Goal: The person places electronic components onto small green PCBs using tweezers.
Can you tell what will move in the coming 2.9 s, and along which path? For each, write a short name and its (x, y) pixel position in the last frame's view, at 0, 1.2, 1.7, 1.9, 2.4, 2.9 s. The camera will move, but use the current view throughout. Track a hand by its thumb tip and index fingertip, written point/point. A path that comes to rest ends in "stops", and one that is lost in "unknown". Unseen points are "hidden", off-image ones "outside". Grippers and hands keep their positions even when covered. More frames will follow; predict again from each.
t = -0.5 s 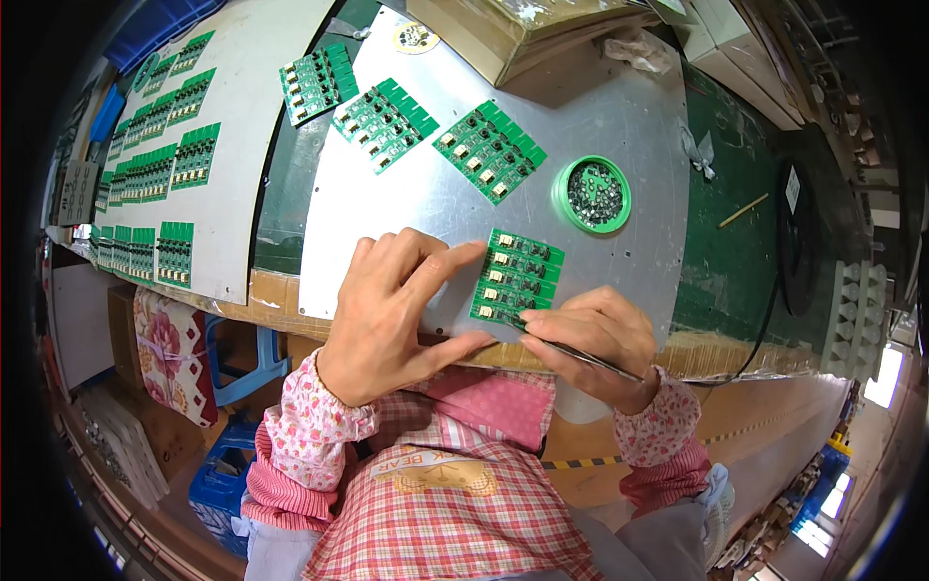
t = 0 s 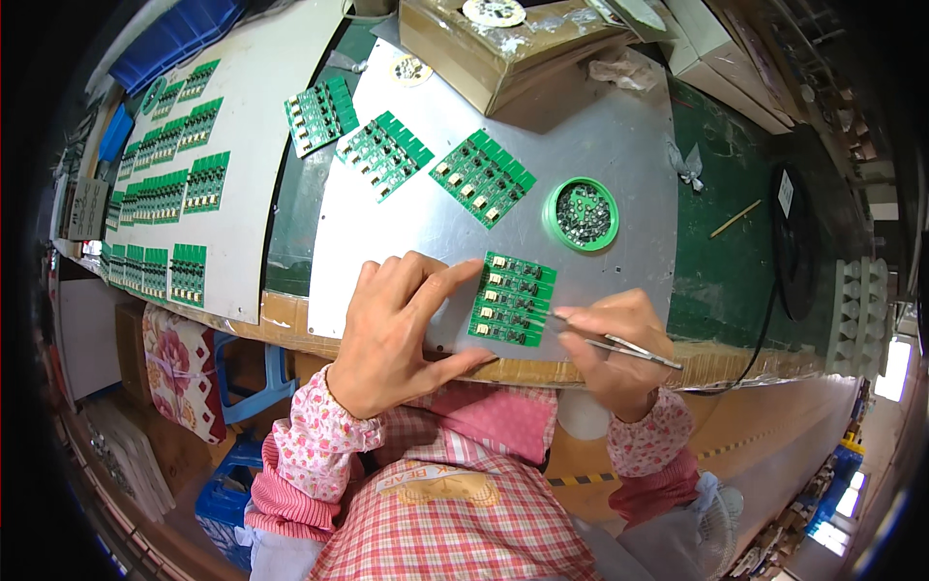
green circuit board panel: (512, 299) (509, 313) (524, 324) (526, 330) (517, 333) (357, 201)
black metal tweezers: (617, 343) (654, 281) stops
left hand: (480, 355)/(477, 266) (487, 360)/(490, 267) (505, 363)/(507, 275) (507, 363)/(511, 280) (510, 367)/(504, 289) (374, 251)/(306, 179)
right hand: (555, 335)/(567, 316) (610, 261)/(624, 254) (628, 262)/(635, 254) (632, 258)/(637, 251) (633, 255)/(638, 247) (624, 259)/(631, 254)

